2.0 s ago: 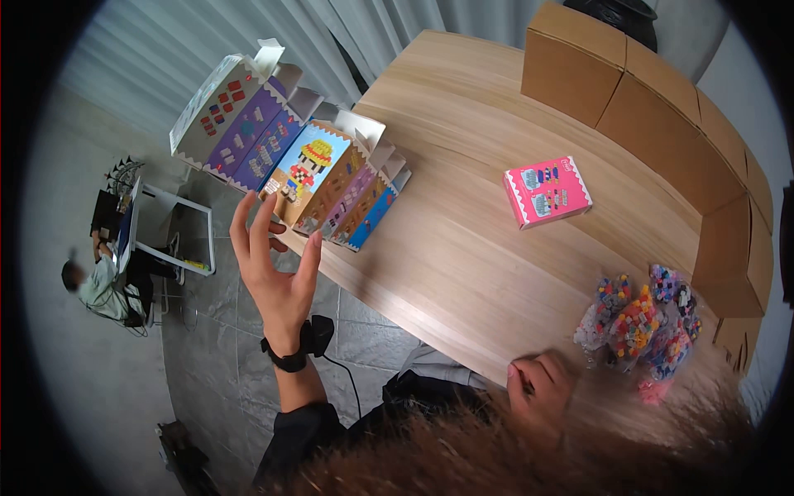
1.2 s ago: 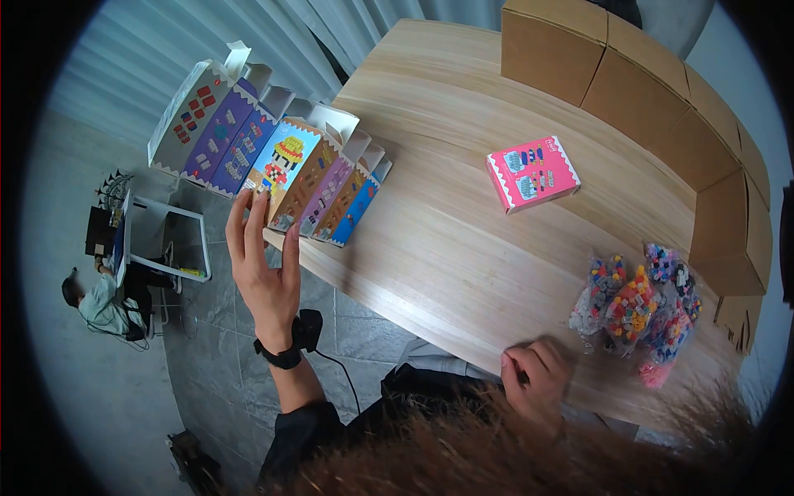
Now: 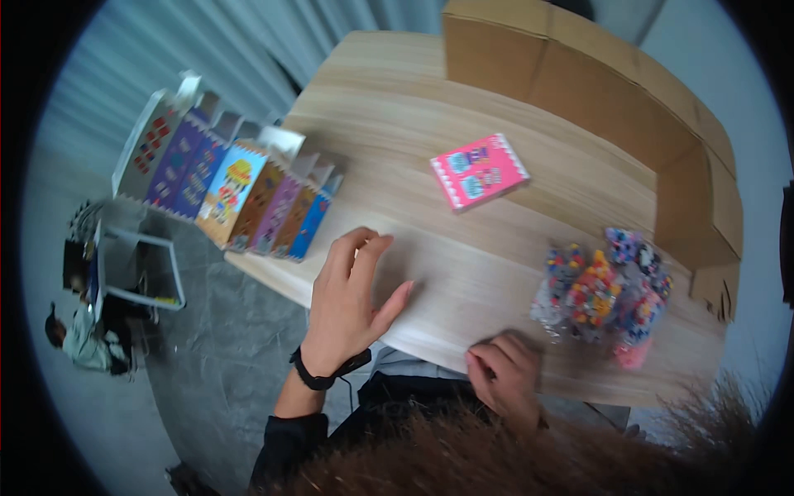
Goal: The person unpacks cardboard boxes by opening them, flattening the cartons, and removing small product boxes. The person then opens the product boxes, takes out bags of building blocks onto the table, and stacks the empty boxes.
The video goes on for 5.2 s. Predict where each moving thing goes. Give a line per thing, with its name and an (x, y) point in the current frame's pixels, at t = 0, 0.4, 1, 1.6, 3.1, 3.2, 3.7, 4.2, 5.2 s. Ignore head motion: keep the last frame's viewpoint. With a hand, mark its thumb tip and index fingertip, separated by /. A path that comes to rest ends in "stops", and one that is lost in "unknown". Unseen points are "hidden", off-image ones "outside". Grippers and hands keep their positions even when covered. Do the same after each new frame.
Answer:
pink Hello Kitty toy box: (480, 172) (489, 171) (434, 333) (462, 313) (463, 336) (452, 323) (438, 306) (432, 274) (216, 188)
bag of lilac, blue and pink blocks: hidden hidden hidden (488, 325) (503, 364) (515, 345) (635, 302) stops
left hand: (403, 283)/(385, 237) (476, 210)/(456, 150) (392, 375)/(435, 325) (433, 354)/(426, 277) (440, 344)/(457, 295) (436, 337)/(443, 286) (439, 334)/(404, 265) (413, 323)/(391, 268) (223, 238)/(186, 205)
right hand: (471, 357)/(476, 355) (475, 360)/(482, 361) (482, 379)/(494, 350) (507, 352)/(524, 318) (505, 369)/(520, 352) (540, 374)/(558, 362) (598, 339)/(610, 330) (488, 369)/(500, 379) (488, 364)/(501, 372)

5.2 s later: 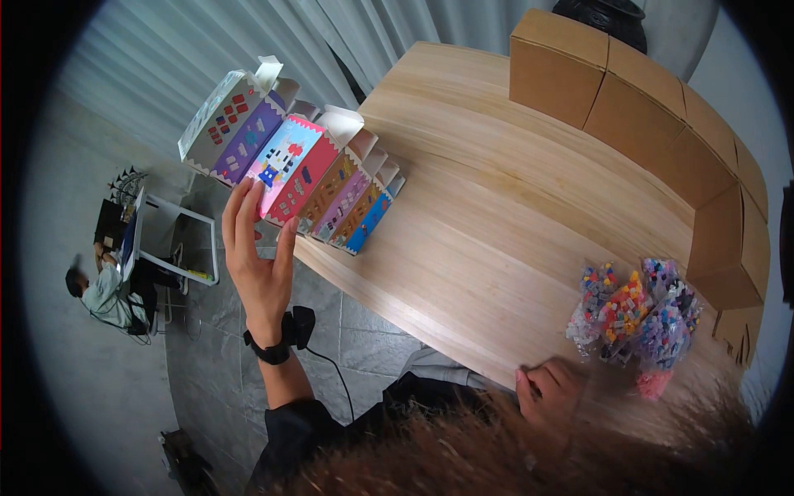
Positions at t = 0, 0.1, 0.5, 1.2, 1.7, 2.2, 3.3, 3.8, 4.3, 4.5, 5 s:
brown cardboard carton: (727, 248) (727, 248) (727, 248) (727, 248) (727, 248) (727, 248) (752, 258) (741, 223) (521, 258) (527, 265) (530, 258)
left hand: (290, 218)/(258, 181) (291, 217)/(259, 181) (296, 225)/(259, 183) (294, 223)/(259, 183) (288, 237)/(233, 200) (455, 303)/(449, 270) (455, 301)/(449, 276) (456, 302)/(448, 275) (402, 341)/(400, 265) (431, 353)/(417, 266) (449, 357)/(451, 288)
right hand: (520, 375)/(531, 384) (520, 375)/(530, 384) (519, 375)/(530, 385) (519, 374)/(530, 384) (524, 372)/(533, 383) (599, 419)/(611, 412) (763, 309)/(774, 303) (740, 366)/(761, 367) (514, 355)/(523, 347) (562, 319)/(592, 318) (574, 306)/(610, 211)

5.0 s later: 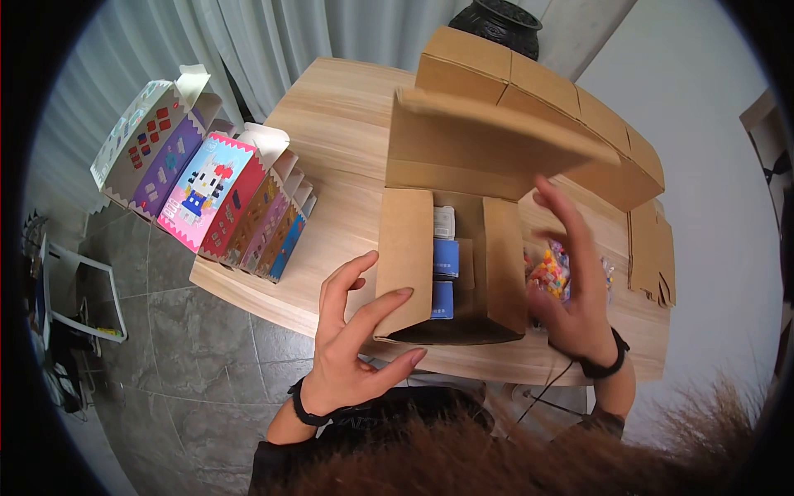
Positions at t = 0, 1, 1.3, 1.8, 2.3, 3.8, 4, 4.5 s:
brown cardboard carton: (457, 254) (450, 254) (450, 251) (429, 239) hidden (492, 183) (620, 206) (584, 285)
blue YNP toy box: (442, 300) (447, 288) (443, 292) (503, 264) (378, 323) (348, 274) stops
blue YNP toy box: (445, 258) (444, 253) (442, 264) (499, 203) (362, 223) (351, 235) stops
gray and white toy box: (444, 223) (441, 215) (442, 222) (482, 149) (346, 128) (351, 201) stops
left hand: (414, 357)/(406, 291) (428, 313)/(405, 240) (427, 313)/(400, 245) (433, 304)/(387, 237) (382, 334)/(353, 288) (350, 320)/(303, 292) (374, 351)/(349, 331) (569, 408)/(583, 321)
right hand: (526, 279)/(539, 202) (440, 304)/(438, 225) (436, 303)/(437, 222) (533, 288)/(519, 147) (434, 330)/(399, 108) (545, 279)/(555, 275) (650, 302)/(653, 287) (664, 337)/(666, 317)

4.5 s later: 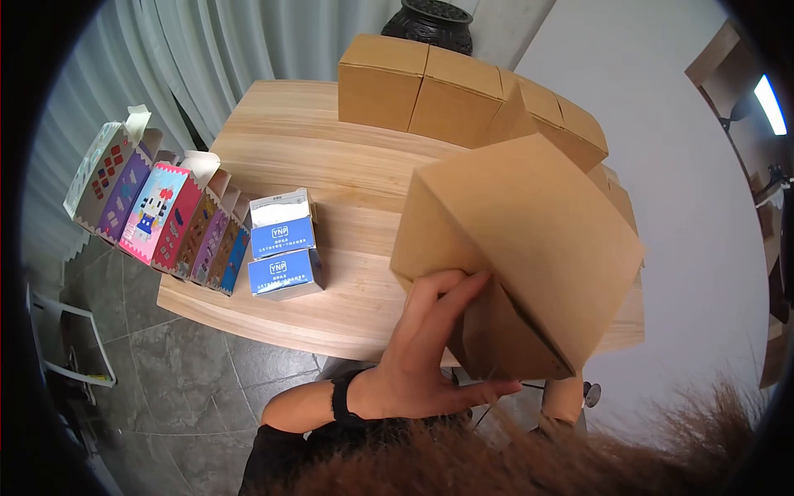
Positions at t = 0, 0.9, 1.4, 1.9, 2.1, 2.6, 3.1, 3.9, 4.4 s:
brown cardboard carton: (519, 254) (543, 267) (566, 283) (554, 326) (512, 311) (501, 266) (502, 271) (687, 248) (625, 220)
left hand: (507, 379)/(490, 280) (468, 346)/(438, 261) (482, 397)/(490, 344) (446, 310)/(462, 289) (422, 287)/(446, 287) (406, 266)/(421, 247) (447, 297)/(455, 282) (430, 295)/(433, 278) (384, 287)/(382, 275)
right hand: (624, 296)/(622, 275) (614, 314)/(605, 290) (616, 313)/(603, 285) (620, 330)/(604, 300) (615, 339)/(598, 307) (617, 369)/(600, 328) (553, 368)/(553, 349) (695, 275)/(688, 265) (642, 223)/(639, 221)

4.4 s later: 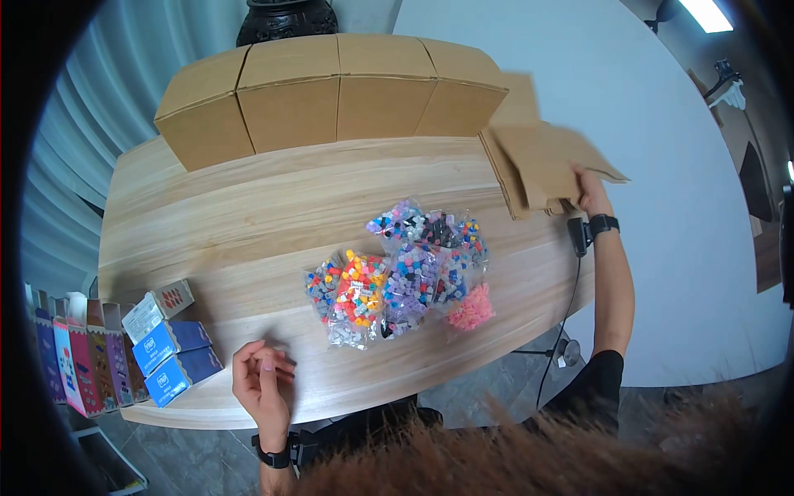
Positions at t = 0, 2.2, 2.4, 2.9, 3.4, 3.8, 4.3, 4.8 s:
brown cardboard carton: (553, 157) (525, 163) stops
blue YNP toy box: (181, 377) (181, 377) (181, 377) (181, 377) (178, 375) (222, 404) (249, 406) (257, 401)
left hand: (266, 356)/(261, 342) (272, 356)/(264, 340) (272, 356)/(264, 340) (273, 360)/(265, 345) (207, 375)/(141, 393) (248, 404)/(184, 389) (279, 418)/(201, 389) (270, 416)/(214, 377)
right hand: (575, 156)/(570, 155) (501, 192)/(522, 167) (500, 190)/(519, 167) (501, 190)/(522, 166) (471, 318)/(468, 301) (315, 431)/(299, 414) (280, 429)/(258, 395) (300, 419)/(268, 391)

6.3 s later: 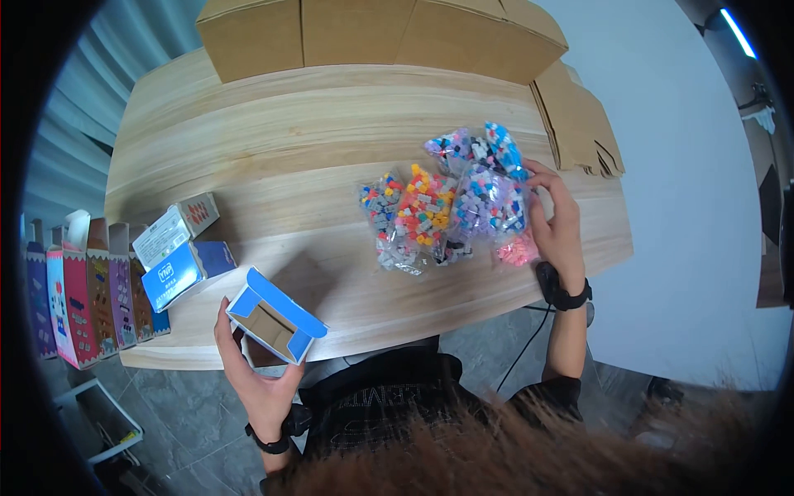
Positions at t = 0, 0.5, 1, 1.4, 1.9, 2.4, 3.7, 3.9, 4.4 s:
blue YNP toy box: (273, 321) (286, 327) (284, 310) (63, 347) (51, 318) (50, 312) stops
right hand: (536, 200)/(532, 182) (516, 263)/(515, 255) (409, 320)/(402, 319) (409, 319)/(404, 317) (402, 320)/(396, 319) stops

